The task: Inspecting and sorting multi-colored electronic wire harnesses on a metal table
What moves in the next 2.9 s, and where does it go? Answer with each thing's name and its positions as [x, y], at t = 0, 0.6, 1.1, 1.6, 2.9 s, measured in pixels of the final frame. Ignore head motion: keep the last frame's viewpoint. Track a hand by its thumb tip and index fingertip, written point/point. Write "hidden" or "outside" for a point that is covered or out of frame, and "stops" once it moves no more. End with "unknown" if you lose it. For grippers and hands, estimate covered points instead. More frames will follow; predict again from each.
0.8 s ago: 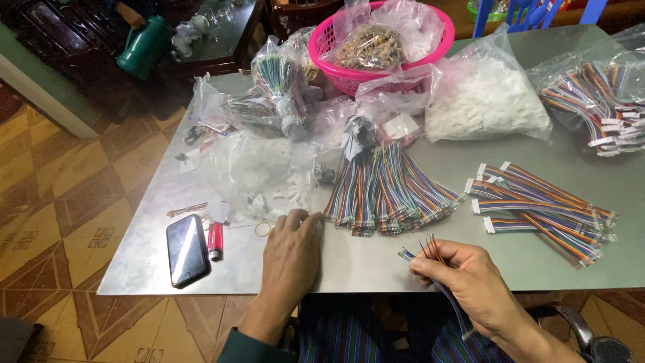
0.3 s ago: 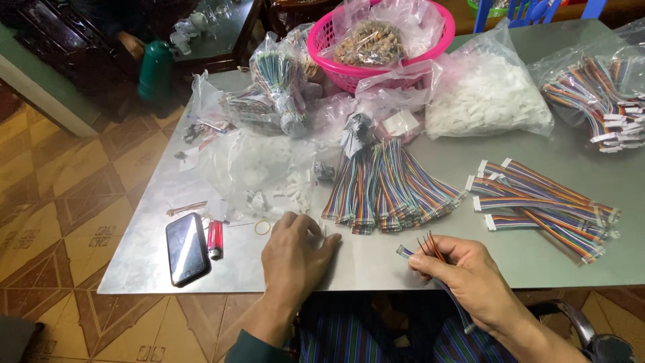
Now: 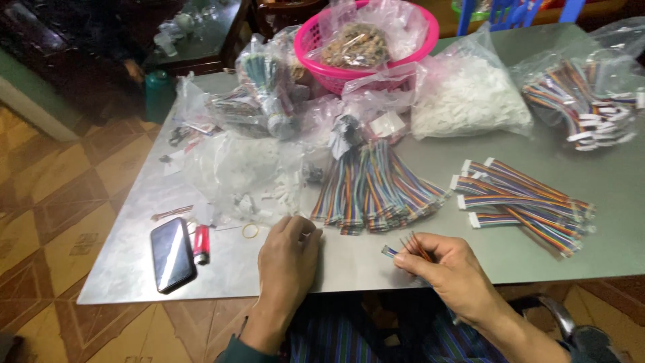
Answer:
left hand: [319, 233]/[314, 240] [379, 242]/[383, 236] [381, 244]/[384, 239] [383, 245]/[385, 239] [382, 250]/[385, 241]
right hand: [397, 256]/[406, 269] [399, 253]/[396, 260] [399, 254]/[418, 271] [398, 254]/[414, 273] [394, 258]/[400, 271]

